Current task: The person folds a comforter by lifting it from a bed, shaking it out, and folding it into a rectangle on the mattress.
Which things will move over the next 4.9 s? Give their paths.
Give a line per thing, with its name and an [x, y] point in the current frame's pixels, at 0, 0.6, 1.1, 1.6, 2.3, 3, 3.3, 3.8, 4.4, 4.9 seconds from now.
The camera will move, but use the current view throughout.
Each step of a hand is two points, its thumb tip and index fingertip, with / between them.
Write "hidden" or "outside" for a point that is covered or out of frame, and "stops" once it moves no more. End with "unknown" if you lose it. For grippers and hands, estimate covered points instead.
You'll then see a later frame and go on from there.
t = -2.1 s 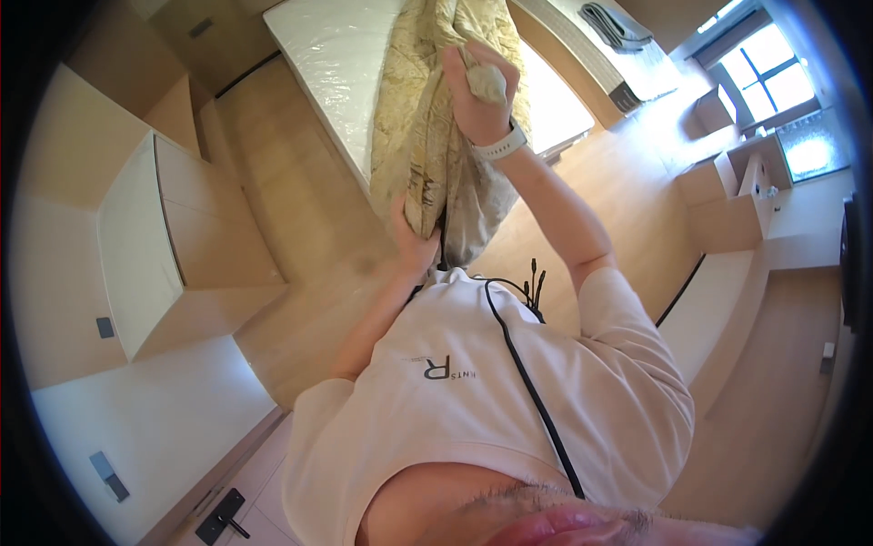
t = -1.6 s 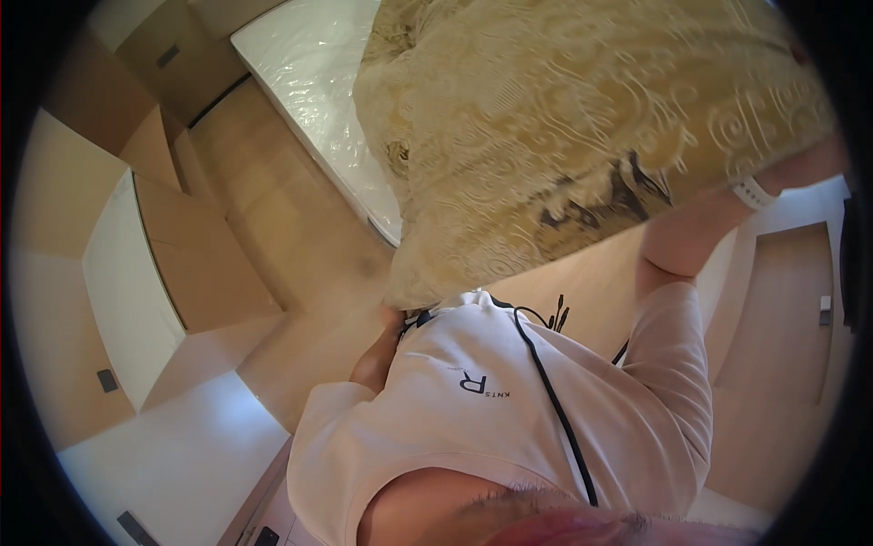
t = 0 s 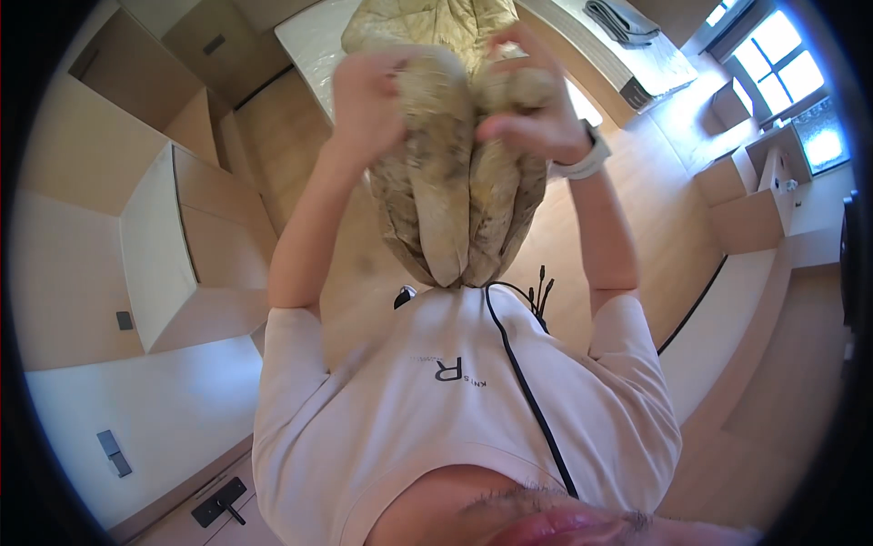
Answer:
beige patterned comforter: [450, 123] [446, 174] [416, 180] [480, 138] [441, 153] [449, 86] [454, 53] [451, 53] [453, 38] [465, 61]
left hand: [430, 79]/[428, 69] [406, 159]/[389, 139] [413, 234]/[407, 221] [412, 200]/[413, 191] [358, 227]/[363, 223] [390, 150]/[392, 158] outside/[406, 1] [417, 71]/[416, 59] [404, 93]/[394, 82] [390, 173]/[400, 185]
right hand: [474, 138]/[491, 59] [419, 159]/[432, 123] [383, 115]/[396, 97] [621, 163]/[610, 148] [550, 208]/[545, 201] [516, 121]/[510, 129] outside [470, 59]/[477, 48] [462, 111]/[466, 98] [533, 214]/[533, 223]

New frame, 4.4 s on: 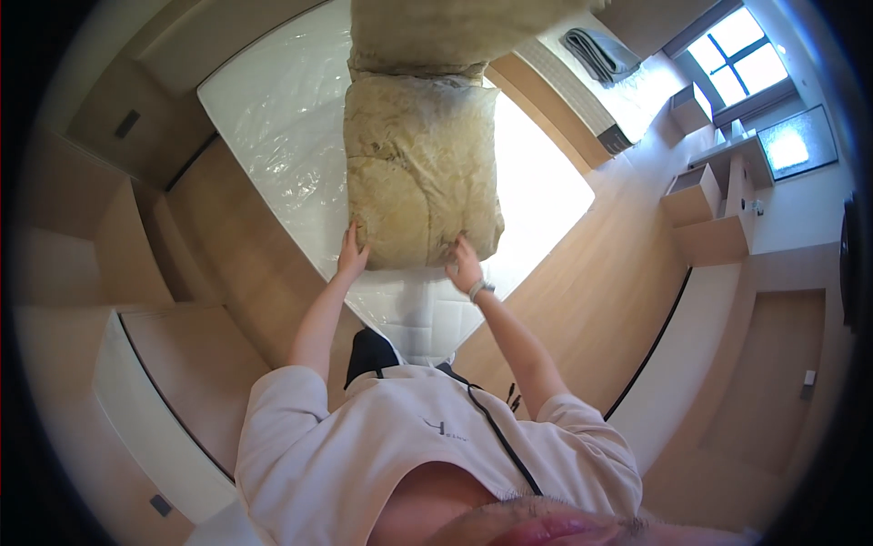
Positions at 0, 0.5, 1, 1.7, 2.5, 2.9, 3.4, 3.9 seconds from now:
beige patterned comforter: [423, 130] [440, 167] [440, 167] [429, 138] [414, 199] [420, 208] [416, 182] [423, 169]
left hand: [371, 240]/[354, 220] [371, 336]/[383, 342] [368, 249]/[389, 248] [384, 119]/[358, 111] [352, 265]/[355, 269] [348, 172]/[342, 167] [482, 252]/[471, 232] [465, 275]/[451, 280]
right hand: [449, 265]/[453, 245] [523, 348]/[522, 352] [504, 265]/[478, 267] [513, 102]/[481, 87] [484, 292]/[487, 269] [498, 239]/[511, 226] [481, 322]/[484, 307] [484, 286]/[474, 300]

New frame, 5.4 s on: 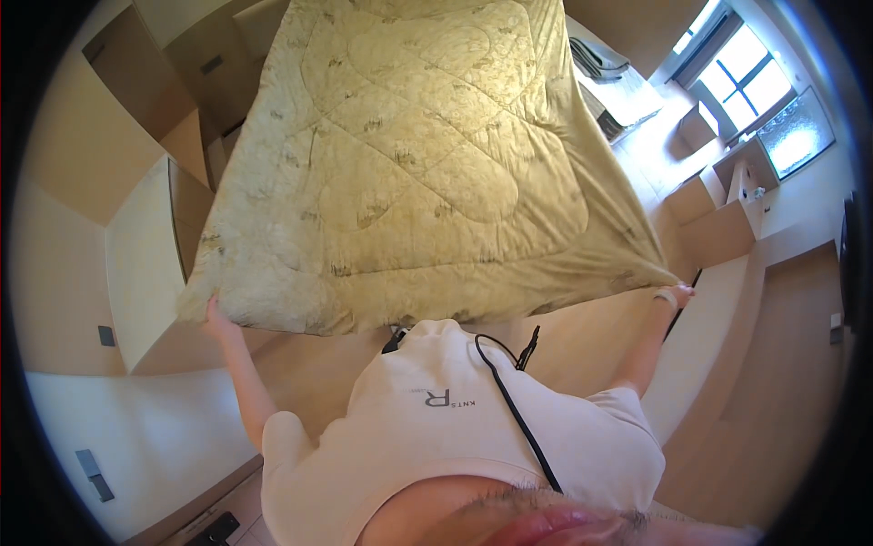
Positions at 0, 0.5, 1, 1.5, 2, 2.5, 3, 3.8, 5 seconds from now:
beige patterned comforter: [423, 171] [432, 178] [381, 111] [402, 90] [401, 113] [479, 109] [392, 142] [399, 169] [527, 221]
left hand: [217, 293]/[214, 288] [237, 260]/[223, 254] [431, 194]/[414, 155] [417, 180]/[401, 146] [396, 244]/[378, 224] [373, 270]/[369, 264] [215, 189]/[218, 182] [226, 235]/[227, 228] [531, 274]/[525, 255]
right hand: [688, 287]/[689, 287] [637, 274]/[634, 272] [381, 195]/[390, 128] [398, 136]/[398, 116] outside [671, 0]/outside [690, 170]/[684, 167] [669, 197]/[663, 198] [544, 296]/[556, 222]

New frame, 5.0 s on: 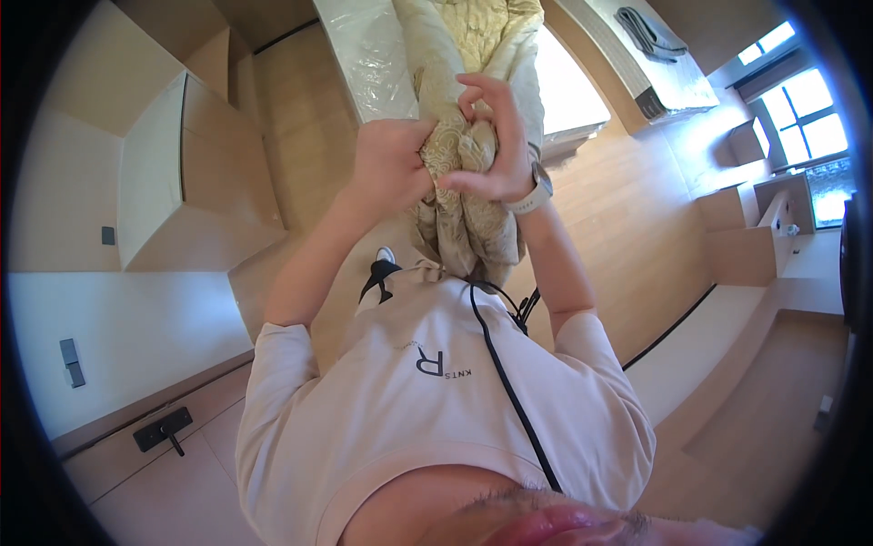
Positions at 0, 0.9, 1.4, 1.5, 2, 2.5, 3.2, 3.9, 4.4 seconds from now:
beige patterned comforter: [471, 109] [401, 139] [436, 130] [459, 133] [467, 141] [455, 103] [457, 34] [469, 3] [469, 3]
left hand: [445, 156]/[442, 134] [398, 204]/[360, 166] [404, 197]/[397, 180] [410, 199]/[409, 187] [407, 225]/[406, 215] [403, 195]/[392, 194] [400, 59]/[396, 68] [444, 24]/[448, 12] [432, 126]/[430, 132]
right hand: [441, 176]/[465, 89] [348, 53]/[362, 41] [421, 110]/[436, 100] [522, 129]/[528, 119] [550, 218]/[548, 213] [528, 185]/[527, 185] [541, 34]/[529, 36] [479, 24]/[484, 12] [493, 105]/[499, 102]

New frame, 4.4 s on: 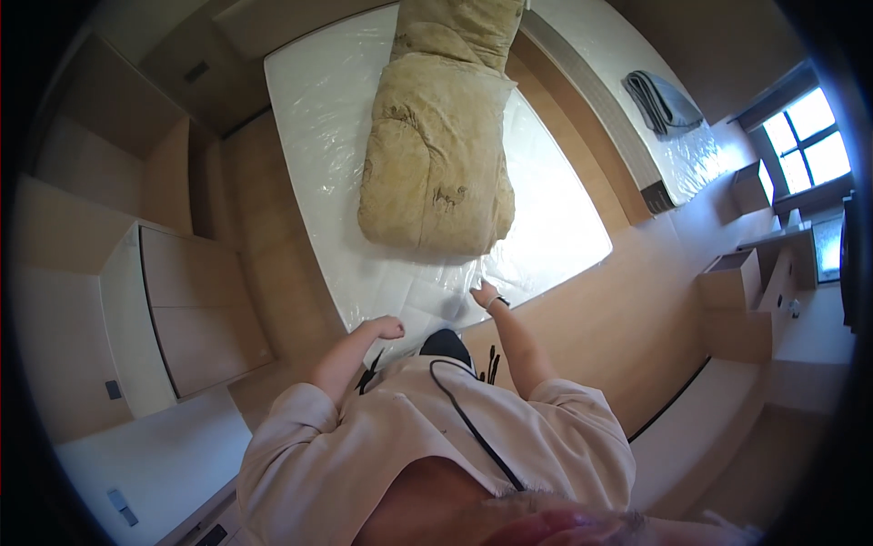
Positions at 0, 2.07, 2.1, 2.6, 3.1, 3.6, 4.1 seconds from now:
beige patterned comforter: [439, 136] [434, 160] [422, 164] [427, 173] [419, 190] [403, 258] [378, 265]
left hand: [403, 334]/[401, 335] [356, 368]/[363, 367] [354, 375]/[361, 374] [380, 351]/[387, 349] [417, 231]/[418, 230] [438, 289]/[436, 260] [350, 311]/[359, 312]
right hand: [471, 290]/[479, 278] [463, 142]/[438, 137] [462, 129]/[437, 124] [474, 133]/[490, 147] [427, 227]/[440, 243] [432, 366]/[431, 341] [367, 361]/[381, 348]

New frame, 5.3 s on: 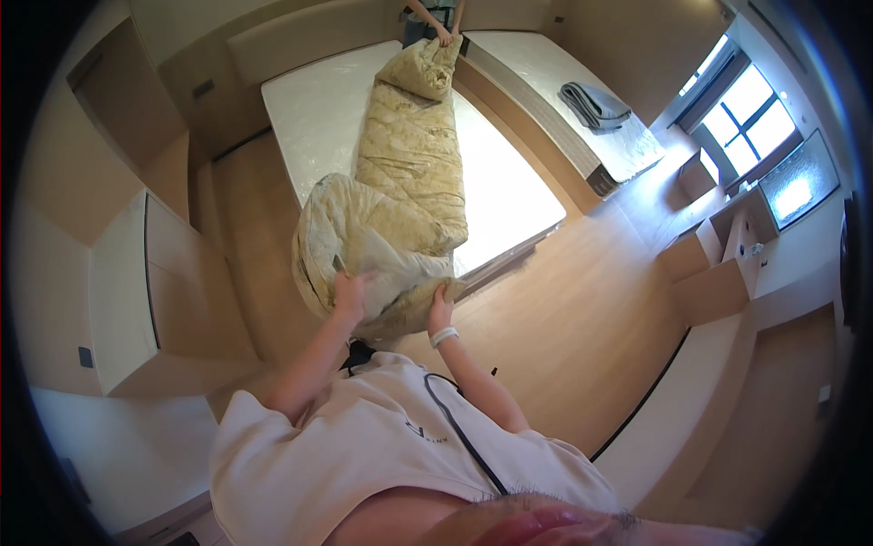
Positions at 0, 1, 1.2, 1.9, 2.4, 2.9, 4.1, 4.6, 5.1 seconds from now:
beige patterned comforter: [396, 198] [355, 222] [364, 223] [343, 261] [352, 200] [323, 176] [282, 220] [275, 192] [403, 248]
left hand: [373, 272]/[363, 263] [108, 245]/[115, 235] [103, 311]/[106, 302] [105, 249]/[110, 246] [162, 169]/[153, 163] [362, 180]/[364, 157] [314, 267]/[317, 247] [307, 317]/[295, 310] [319, 318]/[316, 316]
right hand: [441, 284]/[445, 281] [707, 295]/[698, 280] [720, 318]/[712, 306] [756, 305]/[752, 300] [714, 210]/[697, 195] [367, 146]/[370, 112] [297, 230]/[298, 221] outside/[266, 10] [777, 37]/outside

